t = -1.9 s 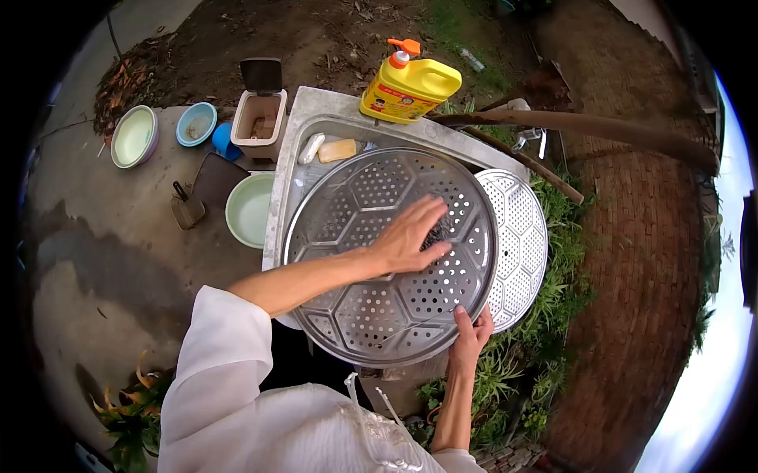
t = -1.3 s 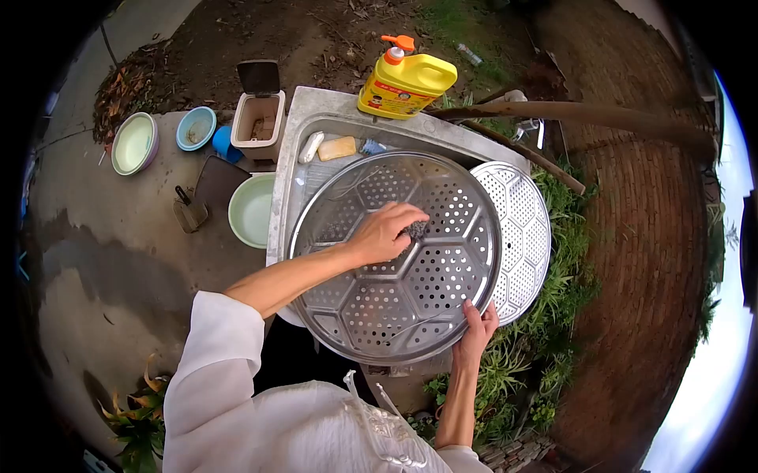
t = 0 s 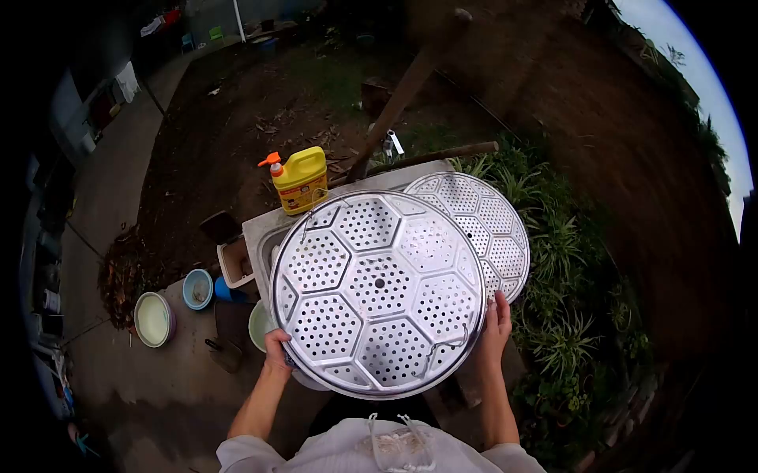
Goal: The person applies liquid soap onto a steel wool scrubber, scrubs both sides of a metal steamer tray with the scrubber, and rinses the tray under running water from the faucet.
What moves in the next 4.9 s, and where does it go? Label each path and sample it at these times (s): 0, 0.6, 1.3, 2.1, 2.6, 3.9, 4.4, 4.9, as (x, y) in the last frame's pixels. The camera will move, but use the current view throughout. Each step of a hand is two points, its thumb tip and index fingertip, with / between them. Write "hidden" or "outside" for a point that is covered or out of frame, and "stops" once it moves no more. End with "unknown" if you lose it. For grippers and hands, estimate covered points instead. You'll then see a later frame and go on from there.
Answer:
perforated steel steamer tray (larger holes): (379, 291) (433, 250) (434, 225) (439, 222) (442, 223) (414, 233) (408, 228) (402, 242)
steel wool scrubber: (288, 358) (369, 318) (375, 277) (363, 226) (392, 177) (450, 196) (399, 208) (421, 195)
left hand: (285, 336)/(303, 311) (365, 293)/(377, 282) (371, 253)/(381, 250) (372, 206)/(359, 205) (415, 156)/(399, 150) (438, 192)/(439, 175) (400, 215)/(396, 199) (425, 201)/(430, 184)
right hand: (492, 304)/(500, 289) (400, 152)/(405, 136) (406, 145)/(386, 128) (492, 228)/(491, 217) (494, 226)/(493, 216) (464, 232)/(461, 217) (458, 223)/(455, 210) (455, 231)/(456, 221)

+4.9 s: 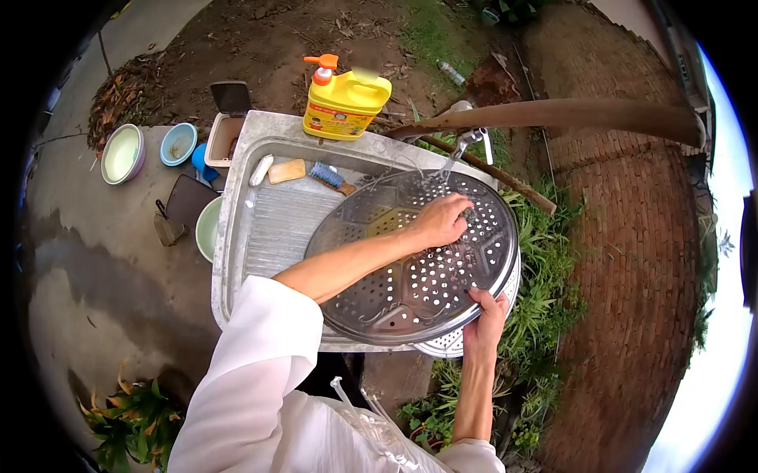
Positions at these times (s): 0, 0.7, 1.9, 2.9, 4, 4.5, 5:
perforated steel steamer tray (larger holes): (411, 257) (339, 282) (304, 278) (372, 291) (355, 269) (349, 267) (358, 276)
perforated steel steamer tray (finer holes): (448, 344) (448, 344) (458, 275) (468, 274) (441, 259) stops
steel wool scrubber: (463, 216) (313, 303) (214, 320) (327, 327) (319, 319) (265, 254) (384, 250)
left hand: (463, 226)/(479, 211) (306, 329)/(345, 304) (221, 283)/(223, 285) (339, 297)/(335, 301) (331, 319)/(335, 305) (267, 241)/(258, 225) (399, 238)/(383, 217)
right hand: (473, 289)/(481, 278) (398, 283)/(386, 263) (451, 349)/(444, 350) (483, 341)/(479, 330) (376, 323)/(360, 325) (374, 317)/(361, 314) (491, 319)/(503, 317)

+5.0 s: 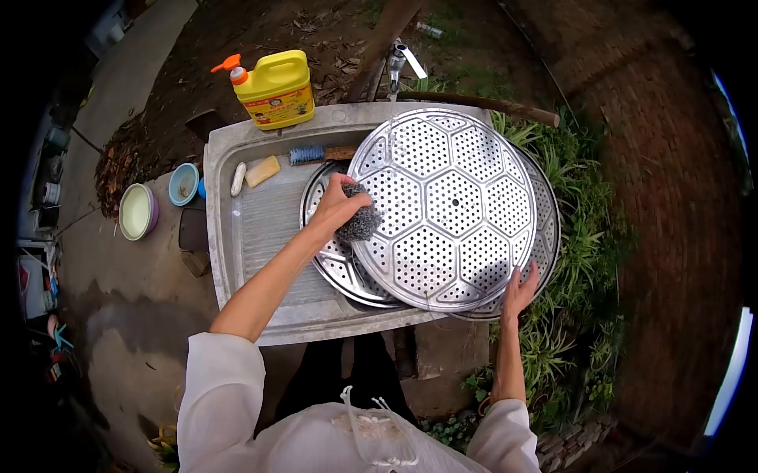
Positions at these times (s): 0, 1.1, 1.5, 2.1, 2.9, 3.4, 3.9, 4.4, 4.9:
perforated steel steamer tray (finer holes): (444, 209) (391, 224) (390, 230) (391, 229) (398, 227) stops
steel wool scrubber: (359, 216) (308, 200) (388, 181) (379, 166) (472, 176) (477, 176) (463, 156) (473, 195) (449, 158)
left hand: (368, 198)/(351, 182) (320, 196)/(292, 169) (394, 188)/(390, 163) (378, 182)/(389, 156) (462, 179)/(474, 171) (476, 181)/(480, 177) (460, 162)/(467, 156) (470, 203)/(473, 192) (447, 160)/(452, 154)
right hand: (518, 267)/(534, 261) (464, 242)/(489, 227) (415, 241)/(435, 217) (416, 242)/(443, 217) (415, 240)/(442, 218) (417, 241)/(443, 218) (417, 240)/(441, 217) (416, 242)/(438, 222) (416, 240)/(443, 217)

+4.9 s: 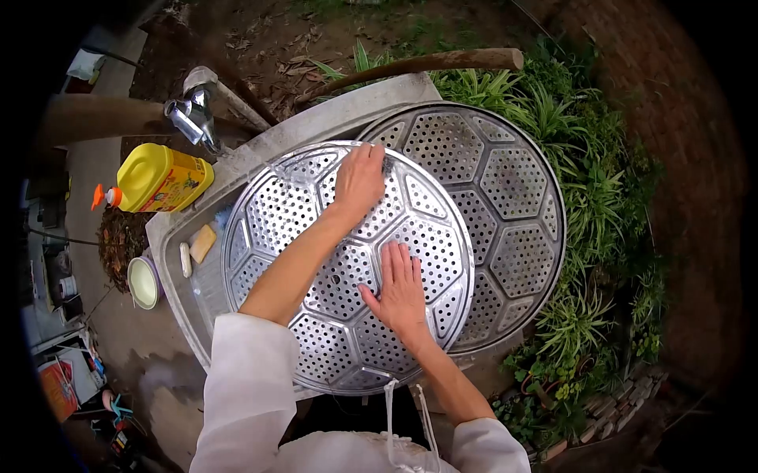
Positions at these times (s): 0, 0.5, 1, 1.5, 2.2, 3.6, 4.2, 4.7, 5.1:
perforated steel steamer tray (finer holes): (348, 268) (349, 267) (351, 268) (351, 270) (343, 273) (331, 274) (329, 271) (326, 274) (324, 275)
steel wool scrubber: (377, 164) (420, 222) (420, 190) (451, 274) (458, 266) (321, 212) (311, 168) (317, 265) (346, 285)
left hand: (375, 169)/(379, 158) (410, 224)/(416, 218) (419, 196)/(424, 189) (432, 263)/(445, 258) (455, 273)/(464, 269) (314, 216)/(320, 202) (318, 173)/(321, 163) (312, 269)/(315, 264) (345, 286)/(347, 283)
right hand: (362, 287)/(390, 247) (360, 286)/(389, 249) (360, 286)/(387, 250) (381, 307)/(388, 287) (438, 299)/(462, 280) (358, 271)/(389, 238) (353, 265)/(383, 228) unknown

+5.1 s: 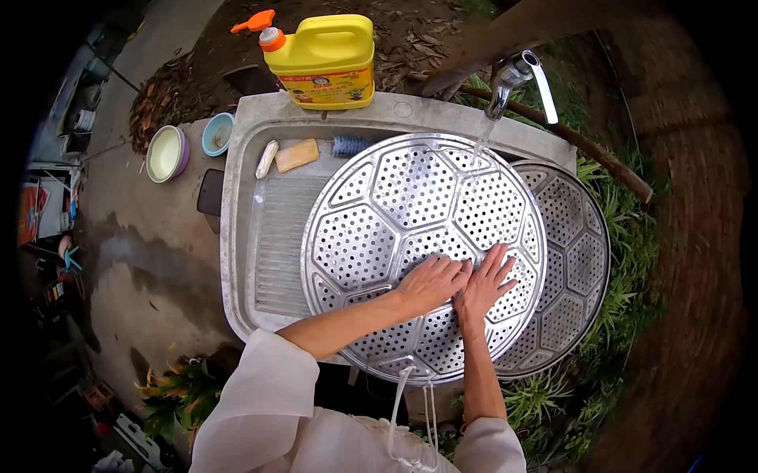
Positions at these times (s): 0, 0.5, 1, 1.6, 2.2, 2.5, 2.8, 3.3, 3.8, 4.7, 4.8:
perforated steel steamer tray (finer holes): (424, 258) (425, 262) (430, 264) (437, 267) (446, 270) (453, 273) (449, 274) (440, 273) (427, 268) stops
steel wool scrubber: (451, 279) (403, 237) (390, 259) (357, 196) (440, 220) (440, 218) (482, 293) (390, 296) (361, 237) (387, 281) (397, 290)
left hand: (449, 279)/(454, 278) (396, 240)/(406, 234) (380, 265)/(394, 257) (353, 209)/(371, 200) (432, 218)/(443, 214) (429, 216)/(449, 216) (470, 301)/(481, 300) (386, 298)/(397, 298) (358, 249)/(365, 241) (404, 307)/(416, 306) (410, 315)/(425, 316)

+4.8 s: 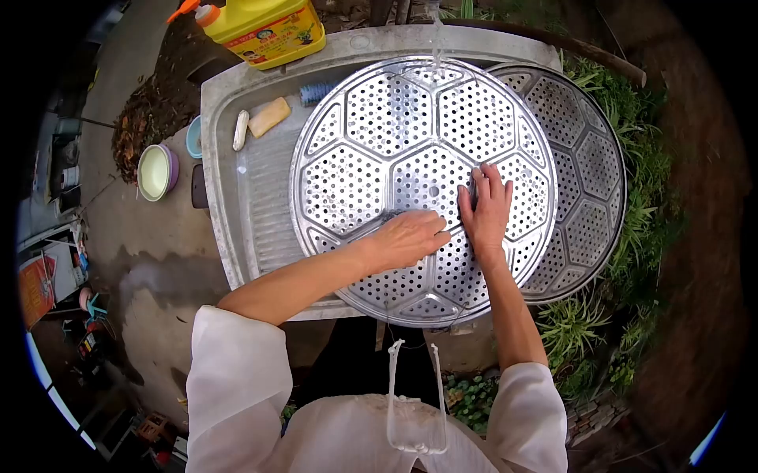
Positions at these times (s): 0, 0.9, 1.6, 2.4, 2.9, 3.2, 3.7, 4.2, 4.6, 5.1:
perforated steel steamer tray (finer holes): (425, 190) (421, 192) (434, 209) (422, 193) (422, 195) (419, 195) (420, 195) (413, 194) (410, 199) (417, 229)
steel wool scrubber: (397, 220) (316, 142) (312, 189) (309, 174) (307, 182) (313, 148) (309, 212) (326, 168) (312, 145) (306, 198)
left hand: (417, 245)/(433, 241) (319, 154)/(324, 144) (318, 191)/(306, 183) (307, 180)/(305, 167) (303, 188)/(303, 171) (316, 150)/(313, 139) (311, 219)/(310, 203) (355, 160)/(356, 154) (320, 142)/(315, 128) (307, 206)/(297, 182)
right hand: (463, 189)/(476, 172) (448, 191)/(465, 161) (571, 179)/(571, 184) (457, 197)/(476, 167) (456, 198)/(475, 168) (455, 198)/(474, 169) (402, 218)/(406, 184) (391, 223)/(401, 183) (390, 225)/(399, 185) (353, 223)/(359, 191)

